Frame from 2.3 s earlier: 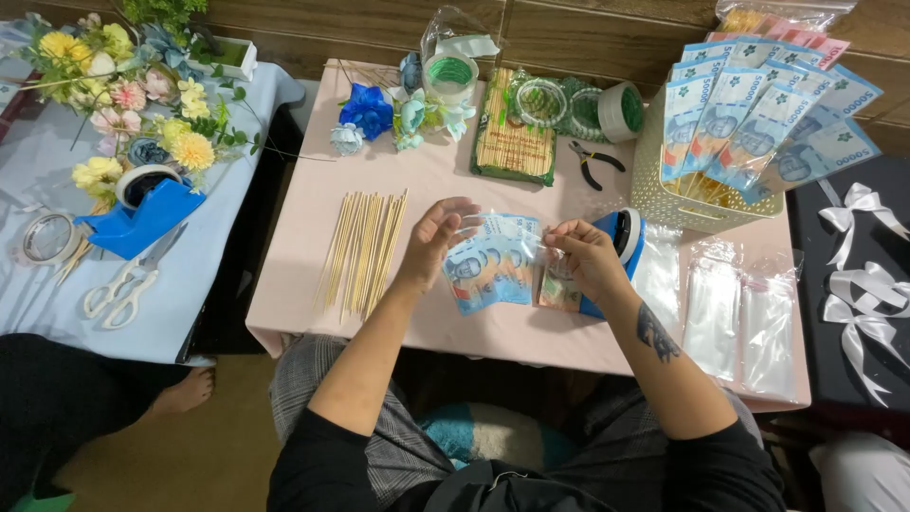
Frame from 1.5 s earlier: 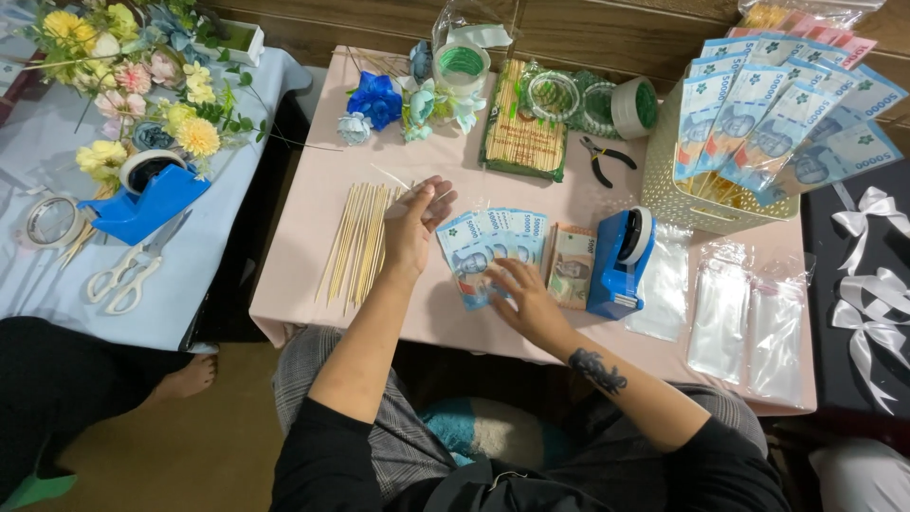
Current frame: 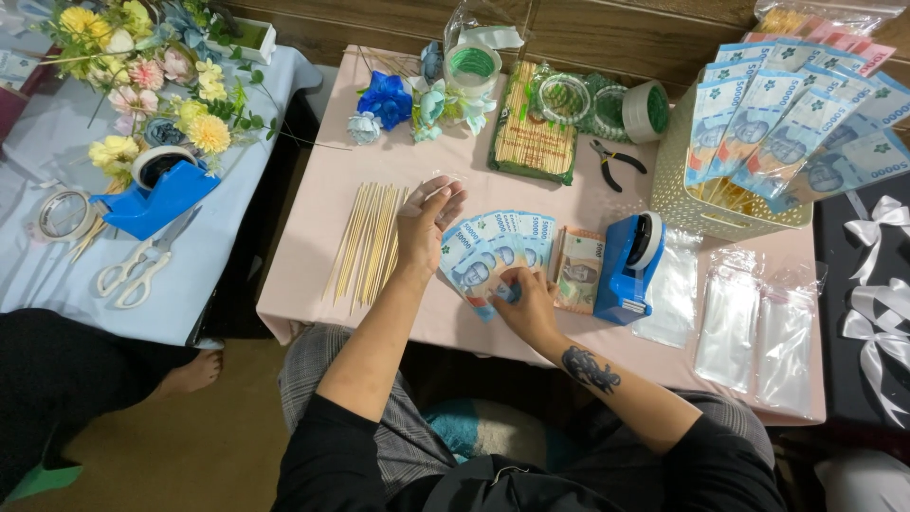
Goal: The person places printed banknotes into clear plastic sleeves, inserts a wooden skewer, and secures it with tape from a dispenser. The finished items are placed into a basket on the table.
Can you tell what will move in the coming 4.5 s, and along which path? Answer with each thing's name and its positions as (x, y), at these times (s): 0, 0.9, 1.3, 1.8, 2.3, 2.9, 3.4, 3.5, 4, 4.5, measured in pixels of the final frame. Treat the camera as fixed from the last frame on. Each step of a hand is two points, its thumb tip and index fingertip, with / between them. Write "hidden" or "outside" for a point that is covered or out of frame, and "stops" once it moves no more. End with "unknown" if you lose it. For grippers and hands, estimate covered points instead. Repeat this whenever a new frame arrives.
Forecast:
clear plastic sleeve: (418, 196) (417, 196) (420, 198) (432, 207) (452, 209) (496, 253) (421, 190) (420, 189) (427, 190) (434, 193)
blue banknote: (473, 267) (514, 258) (527, 231) (528, 220) (509, 262) (509, 270) (498, 258) (500, 259) (510, 262) (510, 263)
left hand: (447, 188)/(444, 180) (456, 194)/(453, 189) (458, 195)/(455, 192) (464, 199)/(462, 199) (480, 210)/(479, 207) (503, 229)/(507, 224) (447, 192)/(454, 187) (448, 192)/(455, 189) (459, 197)/(466, 193) (464, 201)/(470, 197)
right hand: (492, 302)/(505, 284) (541, 265)/(549, 242) (562, 247)/(555, 238) (554, 239)/(552, 229) (539, 250)/(545, 234) (536, 252)/(540, 255) (513, 285)/(525, 252) (513, 285)/(526, 251) (517, 281)/(535, 247) (507, 279)/(510, 257)

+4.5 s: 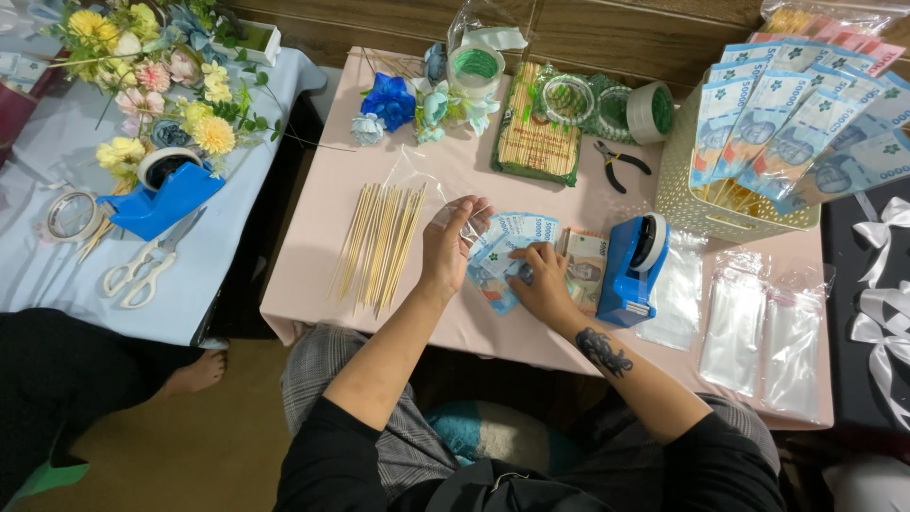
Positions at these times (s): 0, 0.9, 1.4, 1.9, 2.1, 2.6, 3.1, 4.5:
clear plastic sleeve: (437, 195) (446, 193) (449, 194) (452, 194) (453, 192) (463, 197) (471, 202) (456, 207)
blue banknote: (513, 265) (528, 259) (526, 261) (515, 267) (513, 268) (519, 275) (514, 268) (504, 234)
left hand: (467, 203)/(473, 199) (471, 205)/(476, 202) (474, 209)/(481, 204) (482, 212)/(489, 208) (480, 212)/(488, 208) (499, 228)/(491, 204) (503, 233)/(496, 209) (478, 212)/(468, 197)
right hand: (510, 280)/(512, 259) (532, 248)/(535, 233) (529, 249)/(532, 237) (522, 256)/(521, 250) (518, 259)/(516, 253) (519, 260)/(515, 254) (526, 250)/(523, 242) (536, 245)/(539, 234)

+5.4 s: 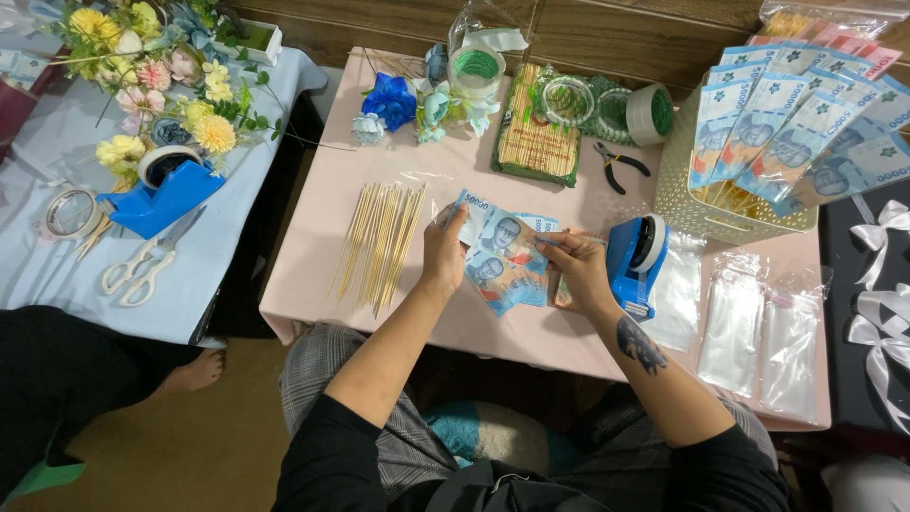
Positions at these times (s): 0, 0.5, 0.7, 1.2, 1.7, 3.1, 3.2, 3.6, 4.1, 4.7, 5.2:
clear plastic sleeve: (455, 209) (464, 212) (462, 214) (473, 225) (474, 224) (476, 222) (479, 223) (478, 223) (484, 224) (487, 221) (472, 208)
blue banknote: (502, 233) (499, 232) (493, 228) (485, 230) (479, 227) (482, 224) (483, 224) (483, 224) (488, 225) (490, 222) (472, 208)
left hand: (465, 206)/(467, 204) (478, 215)/(476, 217) (472, 212)/(470, 218) (456, 200)/(458, 198) (482, 204)/(478, 201) (458, 213)/(459, 209) (465, 212)/(465, 209) (484, 219)/(482, 210) (468, 216)/(470, 214) (471, 213)/(473, 208) (449, 201)/(452, 196)
right hand: (534, 250)/(538, 237) (537, 248)/(537, 241) (538, 248)/(539, 244) (532, 252)/(533, 252) (525, 255)/(525, 255) (530, 255)/(530, 256) (530, 257)/(529, 257) (530, 255)/(530, 258) (533, 254)/(533, 257) (537, 253)/(532, 259) (569, 236)/(543, 236)

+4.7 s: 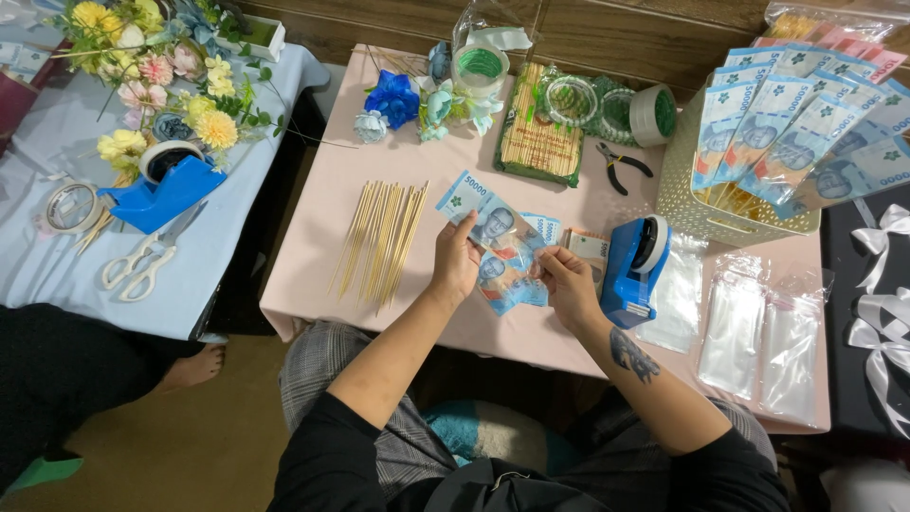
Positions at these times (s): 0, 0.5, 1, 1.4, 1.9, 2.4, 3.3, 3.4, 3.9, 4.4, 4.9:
clear plastic sleeve: (489, 220) (475, 207) (492, 223) (488, 215) (497, 219) (505, 227) (486, 244) (486, 244) (499, 228) (512, 223) (508, 227)
blue banknote: (492, 222) (475, 207) (492, 223) (488, 215) (497, 219) (505, 227) (486, 244) (486, 244) (499, 228) (512, 223) (508, 227)
left hand: (474, 212)/(475, 208) (451, 200)/(455, 194) (466, 207)/(473, 206) (459, 205)/(467, 202) (471, 211)/(480, 207) (483, 214)/(489, 212) (454, 205)/(462, 198) (453, 209)/(462, 201) (430, 201)/(436, 193) (378, 238)/(379, 238) (378, 240)/(374, 239)
right hand: (539, 253)/(534, 259) (571, 236)/(546, 236) (550, 256)/(550, 230) (552, 243)/(548, 247) (541, 248)/(537, 256) (517, 261)/(529, 268) (527, 263)/(521, 257) (530, 263)/(526, 257) (539, 257)/(535, 252) (549, 253)/(546, 248) (545, 255)/(543, 250)

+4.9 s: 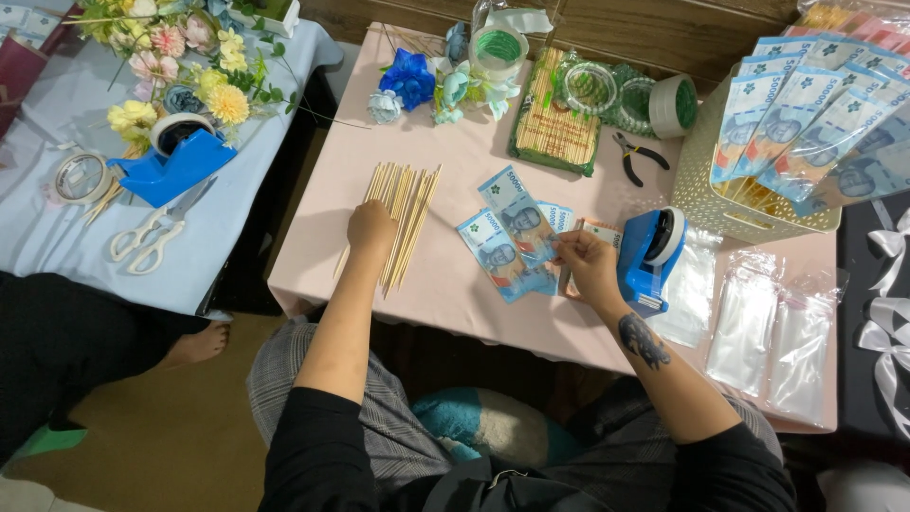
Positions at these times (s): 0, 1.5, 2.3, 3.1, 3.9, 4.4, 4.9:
clear plastic sleeve: (519, 216) (532, 226) (547, 203) (552, 238) (563, 234) (569, 228) (575, 225)
blue banknote: (519, 216) (532, 226) (547, 203) (552, 238) (563, 234) (569, 228) (575, 225)
wooden skewer: hidden (444, 212) (476, 209) (541, 277) (548, 270) (551, 266) (557, 261)
left hand: (386, 225)/(382, 224) (446, 216)/(442, 211) (477, 208)/(478, 207) (544, 273)/(539, 273) (560, 257)/(541, 260) (561, 259)/(550, 260) (566, 261)/(557, 253)
right hand: (556, 246)/(554, 241) (570, 245)/(568, 243) (577, 233)/(577, 226) (551, 221)/(552, 221) (553, 219)/(555, 212) (561, 217)/(567, 211) (570, 218)/(573, 209)

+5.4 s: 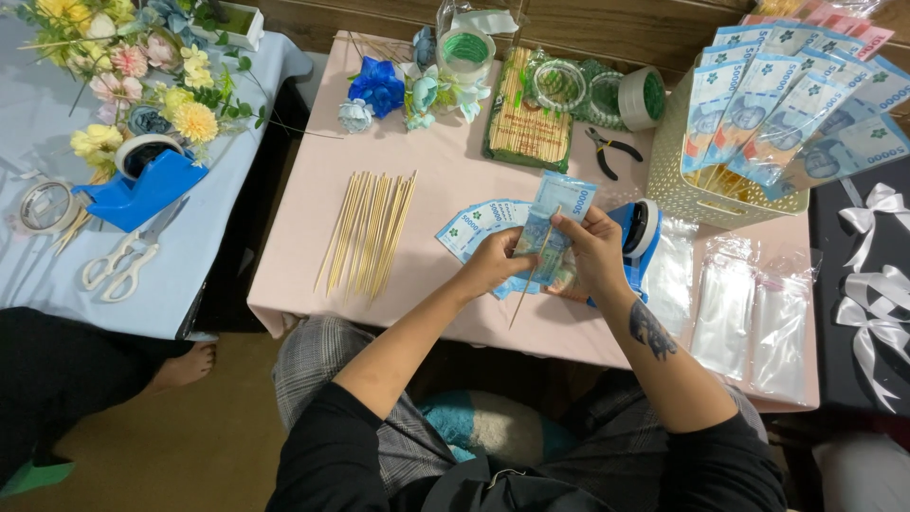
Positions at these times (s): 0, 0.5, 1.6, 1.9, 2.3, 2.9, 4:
clear plastic sleeve: (552, 229) (556, 228) (534, 208) (533, 209) (535, 207) (533, 205) (560, 229)
blue banknote: (552, 229) (556, 228) (534, 208) (533, 209) (535, 207) (533, 205) (560, 229)
wooden skewer: (535, 266) (536, 266) (521, 241) (521, 241) (522, 241) (521, 239) (537, 260)
piece of clear tape: hidden hidden (629, 293) (630, 293) (632, 297) (603, 320) (566, 224)
left hand: (548, 258)/(545, 241) (545, 264)/(541, 250) (519, 246)/(515, 239) (520, 245)/(517, 237) (520, 245)/(517, 237) (519, 243)/(516, 235) (530, 258)/(532, 253)
right hand: (547, 213)/(552, 205) (555, 211)/(559, 203) (638, 294)/(637, 288) (643, 288)/(637, 292) (639, 301)/(634, 306) (604, 322)/(605, 327) (574, 220)/(578, 225)

